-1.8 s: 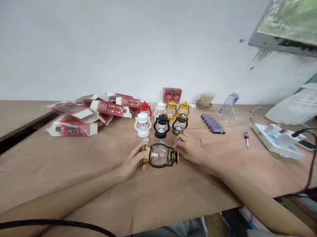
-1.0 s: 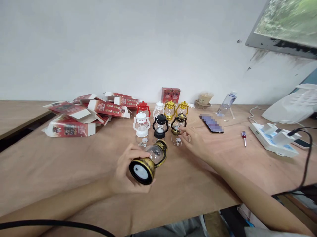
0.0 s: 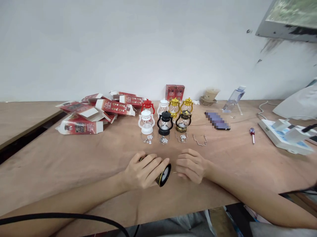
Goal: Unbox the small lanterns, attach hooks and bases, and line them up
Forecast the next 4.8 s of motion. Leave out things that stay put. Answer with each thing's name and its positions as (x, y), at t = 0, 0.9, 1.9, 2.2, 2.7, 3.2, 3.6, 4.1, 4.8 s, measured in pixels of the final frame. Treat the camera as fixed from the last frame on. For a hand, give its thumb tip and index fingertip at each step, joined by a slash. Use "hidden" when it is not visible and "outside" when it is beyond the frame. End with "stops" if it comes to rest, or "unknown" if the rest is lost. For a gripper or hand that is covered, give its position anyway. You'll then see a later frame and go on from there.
black and gold lantern: (159, 171) (159, 169) (157, 162) (158, 162) (158, 161) (158, 165) (157, 164) (157, 167) (158, 167)
wire lantern hook: (200, 140) (197, 135) stops
left hand: (161, 172)/(167, 160) (161, 171)/(165, 157) (162, 164)/(162, 150) (162, 165)/(160, 150) (162, 165)/(159, 150) (163, 165)/(161, 152) (163, 166)/(159, 153) (162, 168)/(160, 154) (162, 168)/(161, 155)
right hand: (177, 171)/(177, 169) (196, 133)/(192, 132) (164, 165)/(162, 165) (169, 170)/(162, 166) (166, 169)/(161, 165) (163, 169)/(163, 160) (162, 168)/(162, 158) (161, 174)/(161, 160) (160, 172)/(163, 167)

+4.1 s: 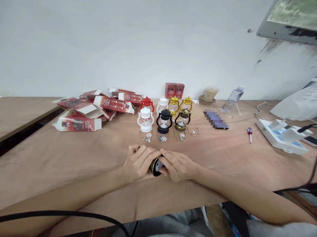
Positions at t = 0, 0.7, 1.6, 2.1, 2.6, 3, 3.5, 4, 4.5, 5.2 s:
black and gold lantern: (156, 165) (156, 165) (155, 158) stops
left hand: (160, 166)/(159, 152) (160, 166)/(159, 153) (160, 161)/(157, 147) (161, 163)/(159, 147) (160, 159)/(159, 146) stops
right hand: (160, 172)/(159, 158) (159, 170)/(161, 165) (200, 127)/(201, 127) (178, 146)/(179, 145) (161, 157)/(162, 157) stops

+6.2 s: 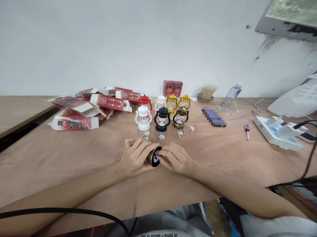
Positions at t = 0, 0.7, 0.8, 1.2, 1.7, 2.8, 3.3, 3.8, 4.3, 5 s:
black and gold lantern: (154, 157) (154, 157) (154, 157) (154, 156) (154, 156) (144, 140) (151, 150) stops
left hand: (158, 158)/(158, 145) (159, 158)/(158, 145) (159, 158)/(158, 145) (159, 158)/(158, 145) (159, 158)/(158, 145) (151, 154)/(163, 156) (153, 161)/(166, 166) (155, 162)/(166, 166) (156, 162)/(167, 164) (157, 164)/(167, 167)
right hand: (159, 156)/(158, 154) (160, 156)/(159, 156) (160, 156)/(159, 156) (159, 155)/(158, 154) (161, 154)/(160, 155) (164, 157)/(162, 156) (196, 132)/(193, 132) (197, 135)/(192, 136) (198, 134)/(193, 134) (197, 129)/(192, 128)

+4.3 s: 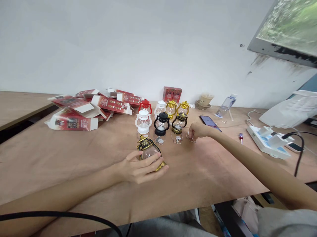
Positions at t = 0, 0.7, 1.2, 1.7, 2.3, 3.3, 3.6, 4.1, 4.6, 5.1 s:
black and gold lantern: (150, 153) (151, 153) (159, 164) (203, 120) (192, 125) (192, 122) stops
red lantern box: (168, 94) (168, 94) (168, 94) (168, 94) (168, 94) (166, 94) (167, 95) (166, 73) (152, 150) (153, 150)
left hand: (155, 166)/(166, 168) (156, 168)/(166, 171) (159, 188)/(166, 192) (158, 183)/(164, 188) (158, 181)/(163, 181) (156, 182)/(155, 181) (156, 182)/(155, 182) (151, 166)/(160, 164) (143, 148)/(143, 140) (142, 148)/(143, 142)
right hand: (195, 139)/(191, 140) (195, 135)/(190, 133) (158, 168)/(153, 150) (203, 117)/(204, 111) (194, 122)/(194, 116) (166, 93)/(167, 83) (166, 97)/(167, 87) (171, 79)/(178, 67) (169, 145)/(166, 133) (175, 139)/(167, 132)

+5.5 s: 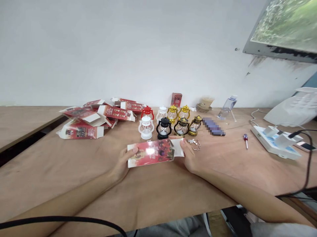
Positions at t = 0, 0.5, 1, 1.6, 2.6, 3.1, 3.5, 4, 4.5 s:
red lantern box: (154, 152) (143, 142) (143, 142) (143, 142) (144, 141) (143, 141) (138, 137) (137, 136) (136, 135)
wire lantern hook: (195, 144) (195, 144) (193, 141) hidden (193, 137) stops
left hand: (140, 149)/(144, 148) (127, 139)/(138, 143) (127, 139)/(137, 141) (128, 138)/(137, 140) (128, 140)/(137, 140) (128, 139)/(138, 141) (124, 136)/(135, 138) stops
right hand: (180, 141)/(170, 139) (192, 135)/(198, 125) (188, 142)/(199, 136) (187, 135)/(198, 130) (173, 143)/(181, 128) (172, 140)/(181, 125) (160, 154)/(153, 149) (161, 143)/(155, 141) (146, 155)/(139, 155)

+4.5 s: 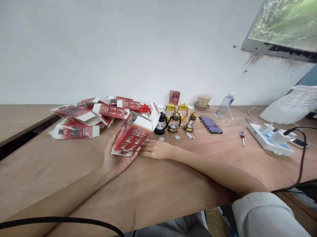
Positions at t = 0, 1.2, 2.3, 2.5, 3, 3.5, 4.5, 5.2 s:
red lantern box: (133, 134) (143, 146) (134, 135) (134, 135) (133, 133) (135, 136) (137, 137) (139, 141)
left hand: (119, 134)/(132, 137) (129, 141)/(131, 141) (117, 135)/(129, 135) (117, 135)/(129, 135) (117, 134)/(129, 134) (120, 135)/(129, 134) (122, 135)/(130, 134) (126, 138)/(130, 137)
right hand: (144, 154)/(136, 154) (167, 161)/(165, 149) (149, 151)/(152, 153) (149, 150)/(151, 151) (148, 139)/(148, 140) (170, 116)/(167, 116) (158, 138)/(153, 125) (156, 137)/(155, 136)

